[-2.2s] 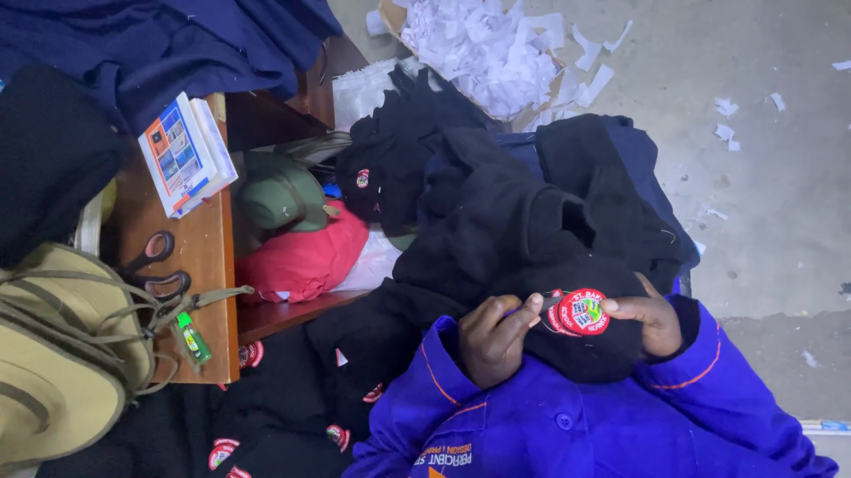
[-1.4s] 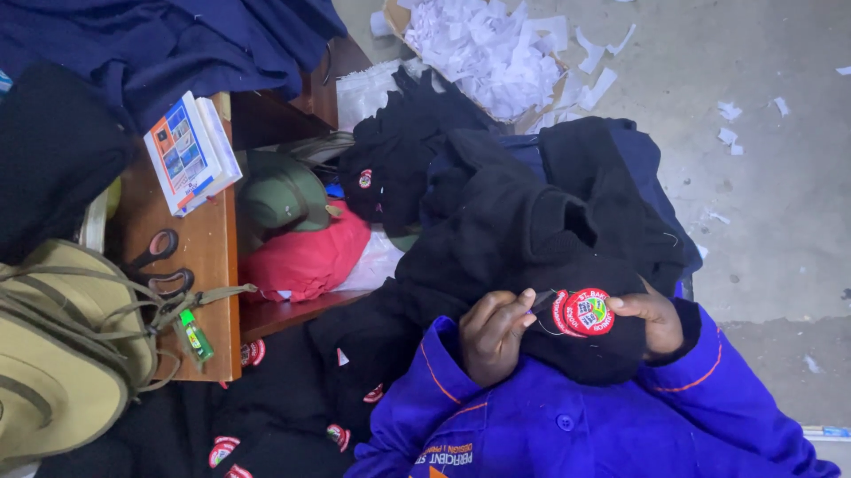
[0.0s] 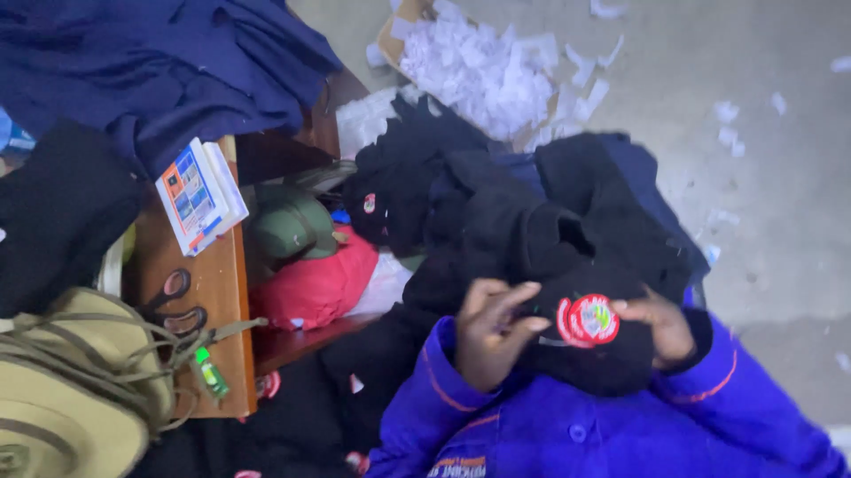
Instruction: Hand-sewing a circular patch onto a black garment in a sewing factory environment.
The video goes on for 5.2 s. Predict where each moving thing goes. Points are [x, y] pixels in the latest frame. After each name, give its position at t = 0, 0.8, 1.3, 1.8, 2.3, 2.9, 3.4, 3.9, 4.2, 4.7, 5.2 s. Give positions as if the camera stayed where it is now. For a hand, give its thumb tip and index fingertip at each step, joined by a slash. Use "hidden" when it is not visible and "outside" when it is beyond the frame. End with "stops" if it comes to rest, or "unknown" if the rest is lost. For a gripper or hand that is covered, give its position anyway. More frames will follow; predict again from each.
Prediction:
small purple thread snips: [528, 312] [526, 321] [508, 327] [525, 317] hidden hidden [524, 338] [527, 338] [539, 343] [526, 342] [536, 342]
left hand: [532, 314]/[524, 283] [543, 315]/[543, 316] [540, 329]/[539, 308] [541, 312]/[542, 317] [550, 326]/[557, 339] [510, 365]/[536, 352] [533, 343]/[525, 306] [536, 345]/[530, 324] [544, 351]/[539, 334] [537, 345]/[535, 325] [541, 348]/[541, 332]
right hand: [611, 311]/[579, 292] [602, 302]/[586, 289] [600, 304]/[586, 289] [599, 307]/[586, 288] [596, 308]/[587, 291] [595, 313]/[564, 295] [597, 309]/[572, 301] [592, 314]/[564, 305] [587, 307]/[561, 305] [589, 303]/[579, 291] [588, 307]/[578, 300]

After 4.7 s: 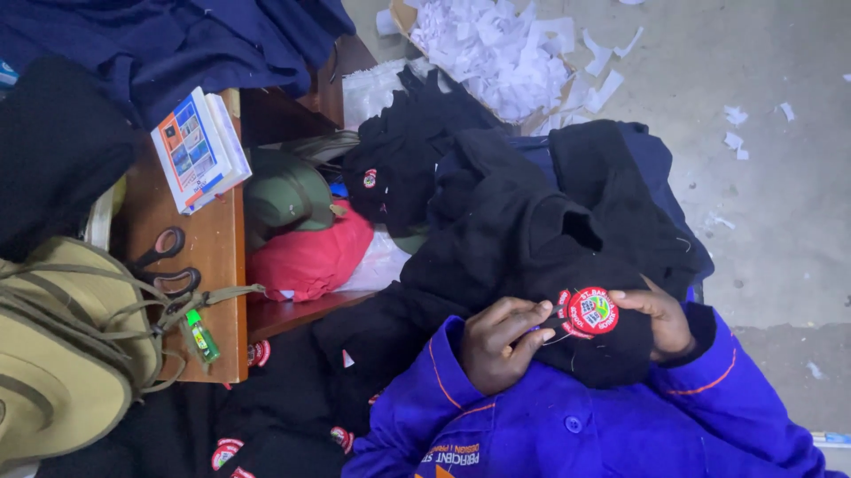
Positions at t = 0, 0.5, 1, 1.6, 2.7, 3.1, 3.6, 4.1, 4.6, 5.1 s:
small purple thread snips: [543, 325] [553, 326] [557, 328] [548, 313] [553, 313] [553, 311] [551, 298] stops
left hand: [554, 329]/[554, 308] [557, 332]/[558, 316] [557, 330]/[558, 324] [550, 323]/[549, 309] [551, 318]/[549, 306] [549, 320]/[551, 304] [547, 300]/[561, 286] [546, 304]/[558, 291] [545, 299]/[552, 284] [549, 297]/[555, 286]
right hand: [603, 291]/[593, 278] [601, 295]/[591, 287] [601, 293]/[592, 283] [611, 289]/[599, 276] [612, 298]/[574, 289] [606, 300]/[583, 284] [602, 306]/[592, 287] [599, 306]/[595, 292] stops

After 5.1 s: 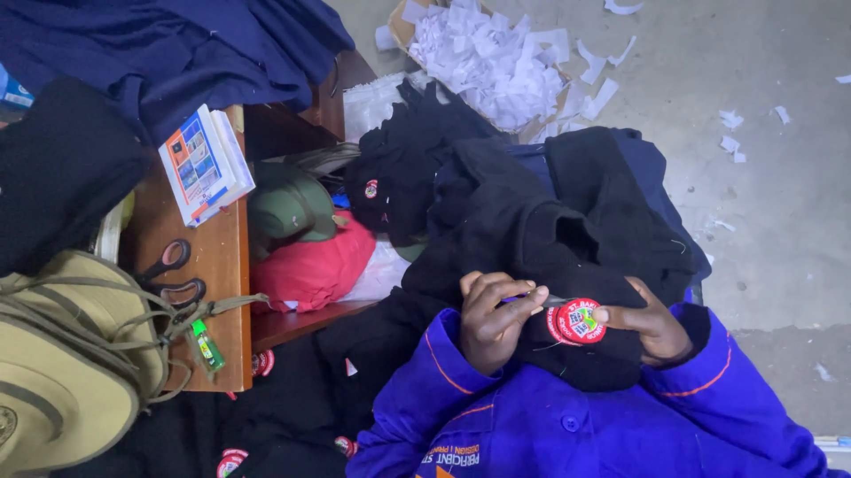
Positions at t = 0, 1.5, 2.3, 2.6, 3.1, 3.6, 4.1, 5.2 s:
small purple thread snips: [544, 301] [541, 306] [543, 313] [541, 318] [542, 309] [544, 306] [549, 308] [562, 320]
left hand: [541, 303]/[547, 292] [538, 308]/[545, 298] [538, 317]/[545, 303] [539, 322]/[546, 308] [543, 314]/[548, 305] [546, 312]/[553, 298] [552, 315]/[556, 301] [566, 335]/[556, 313]

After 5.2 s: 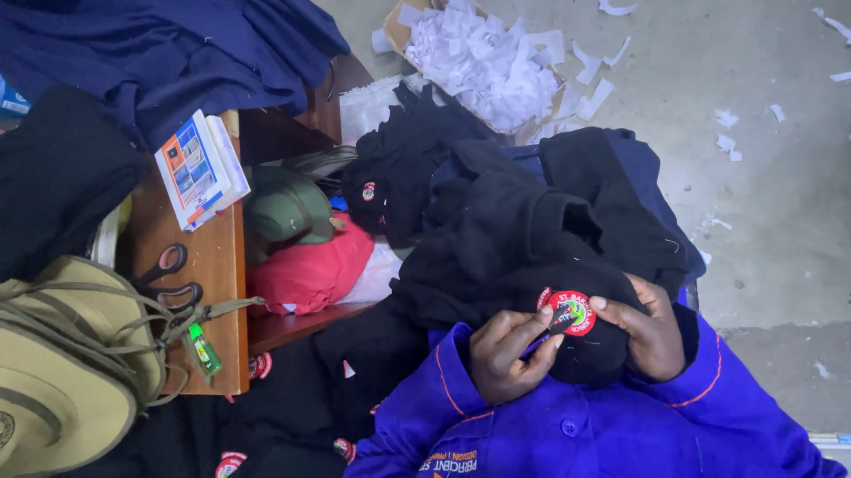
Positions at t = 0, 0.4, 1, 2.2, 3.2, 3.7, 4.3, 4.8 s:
small purple thread snips: [553, 320] [555, 321] [550, 317] [530, 313] [527, 321] [530, 324] [524, 313] [526, 315]
left hand: [558, 335]/[547, 313] [560, 334]/[553, 316] [554, 331]/[544, 314] [529, 324]/[530, 304] [527, 335]/[525, 312] [527, 332]/[533, 314] [524, 320]/[527, 306] [526, 322]/[528, 307]
right hand: [591, 302]/[588, 301] [590, 299]/[582, 297] [590, 302]/[579, 289] [589, 271]/[568, 275] [599, 274]/[564, 273] [591, 270]/[571, 276] [593, 274]/[575, 275] [592, 278]/[574, 281]

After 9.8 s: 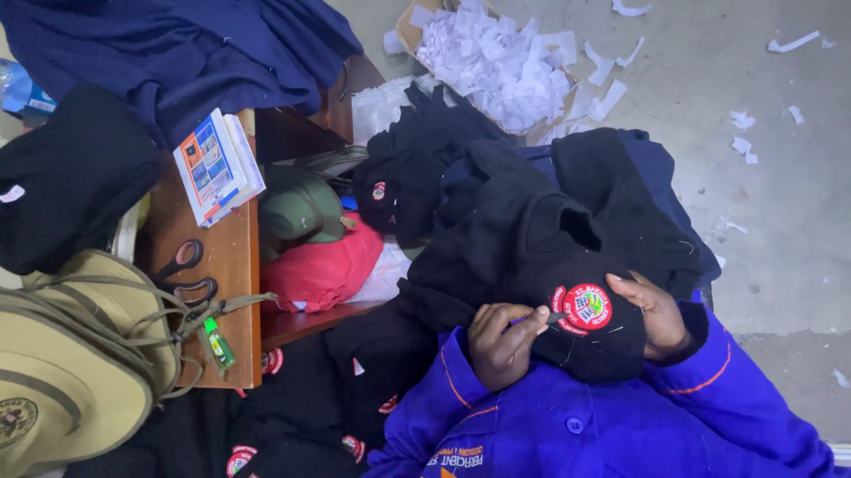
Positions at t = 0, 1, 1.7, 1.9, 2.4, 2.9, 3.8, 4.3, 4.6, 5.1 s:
left hand: [541, 317]/[546, 316] [546, 319]/[558, 305] [543, 319]/[559, 306] [546, 319]/[560, 305] [545, 307]/[554, 306] [549, 310]/[558, 307] stops
right hand: [606, 278]/[579, 275] [603, 276]/[596, 280] [604, 281]/[598, 282] [598, 278]/[591, 280] [597, 281]/[590, 283] [595, 280]/[584, 282] [592, 277]/[586, 280] [591, 284]/[583, 283] stops

